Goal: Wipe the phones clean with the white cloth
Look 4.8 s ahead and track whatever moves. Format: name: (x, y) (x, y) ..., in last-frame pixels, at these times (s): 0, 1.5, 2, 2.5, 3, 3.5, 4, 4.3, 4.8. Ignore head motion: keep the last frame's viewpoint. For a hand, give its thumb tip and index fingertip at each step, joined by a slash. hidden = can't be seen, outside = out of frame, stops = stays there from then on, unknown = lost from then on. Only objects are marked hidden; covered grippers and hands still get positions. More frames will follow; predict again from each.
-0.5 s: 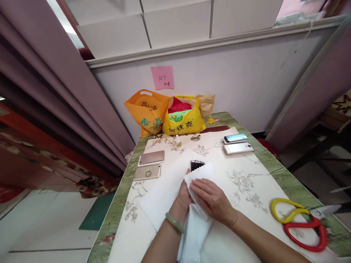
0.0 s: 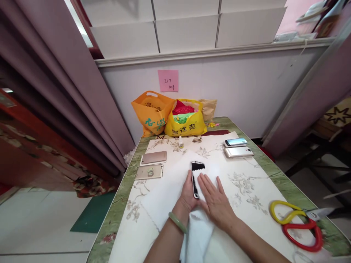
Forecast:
white-front phone with rose-gold back: (197, 176) (196, 179) (195, 177) (196, 180) (196, 182) (197, 181) (193, 175) (196, 176) (200, 167)
white cloth with zigzag edges: (199, 221) (205, 229) (207, 230) (202, 226) (200, 221) (203, 217) (204, 211) (205, 207) (203, 219)
left hand: (193, 171)/(207, 173) (188, 169)/(203, 167) (193, 171)/(203, 168) (195, 172)/(204, 170) (195, 171)/(205, 169) (196, 171)/(206, 171) (191, 170)/(201, 170) (195, 174)/(197, 167) (198, 175)/(200, 170)
right hand: (198, 198)/(198, 178) outside (204, 194)/(199, 177) (197, 189)/(194, 173) (199, 181)/(194, 167) (199, 182)/(194, 168) unknown

